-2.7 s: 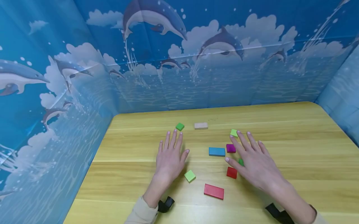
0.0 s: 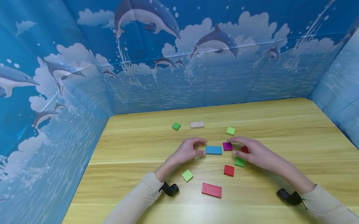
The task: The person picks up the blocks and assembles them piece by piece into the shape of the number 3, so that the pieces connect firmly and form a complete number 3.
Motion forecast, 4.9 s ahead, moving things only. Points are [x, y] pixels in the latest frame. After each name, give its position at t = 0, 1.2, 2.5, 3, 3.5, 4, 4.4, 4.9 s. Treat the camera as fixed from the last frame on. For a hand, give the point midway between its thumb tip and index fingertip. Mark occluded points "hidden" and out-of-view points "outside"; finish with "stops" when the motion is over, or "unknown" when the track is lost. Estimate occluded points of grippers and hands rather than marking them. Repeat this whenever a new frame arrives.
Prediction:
blue rectangular block: [214, 151] [210, 150] [194, 147] stops
purple square block: [227, 146] [227, 146] [227, 146] [227, 146] [223, 147] [215, 147] [209, 148] [206, 146]
left hand: [212, 148] [214, 149] [198, 148] stops
right hand: [235, 147] [235, 147] [234, 146] [233, 147] [228, 148] [220, 147] [214, 148] [211, 147]

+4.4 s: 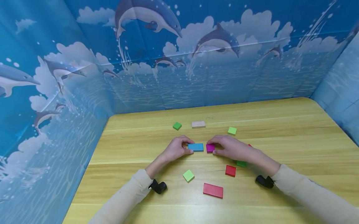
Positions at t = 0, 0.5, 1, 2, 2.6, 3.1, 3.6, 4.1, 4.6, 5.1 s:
green square block: [242, 164] [242, 164] [242, 164] [242, 164] [242, 164] [242, 164] [242, 164] [241, 162] [240, 161] [233, 158]
right hand: [215, 148] [213, 147] [212, 148] [214, 146] [225, 149] [237, 149] [242, 158] [244, 164] [243, 162] [237, 159]

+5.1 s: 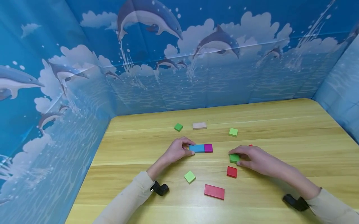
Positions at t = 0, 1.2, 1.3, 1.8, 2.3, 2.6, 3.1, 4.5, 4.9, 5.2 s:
green square block: [234, 159] [223, 146] [222, 145] [217, 141] [214, 139] [212, 138] [210, 139] [207, 140] stops
right hand: [238, 159] [228, 147] [227, 146] [222, 141] [219, 139] [217, 138] [215, 139] stops

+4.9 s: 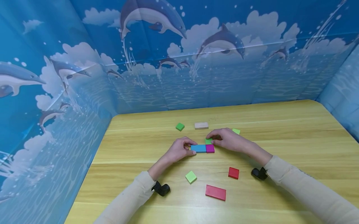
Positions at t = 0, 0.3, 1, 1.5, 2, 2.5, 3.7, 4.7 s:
red square block: [252, 153] [252, 153] [252, 153] [252, 153] [252, 153] [253, 151] [240, 152] [226, 155]
right hand: [215, 140] [215, 140] [227, 142] [237, 144] [248, 148] [256, 151] [246, 153] [232, 156]

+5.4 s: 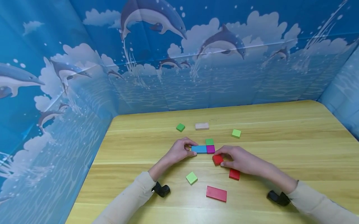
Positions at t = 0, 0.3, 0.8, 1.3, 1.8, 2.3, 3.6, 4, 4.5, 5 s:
right hand: [223, 160] [220, 161] [220, 161] [220, 160] [220, 159] [219, 158] [229, 163] [238, 170] [239, 176] [238, 175]

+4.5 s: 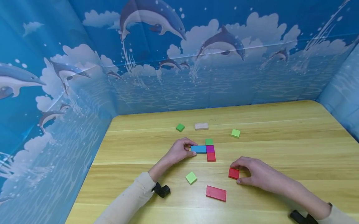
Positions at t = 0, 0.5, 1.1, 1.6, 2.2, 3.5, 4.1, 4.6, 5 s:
red square block: [234, 174] [231, 173] [223, 171] [218, 170] [213, 169] [210, 167] stops
right hand: [238, 176] [236, 175] [229, 172] [223, 171] [218, 170] [216, 168] stops

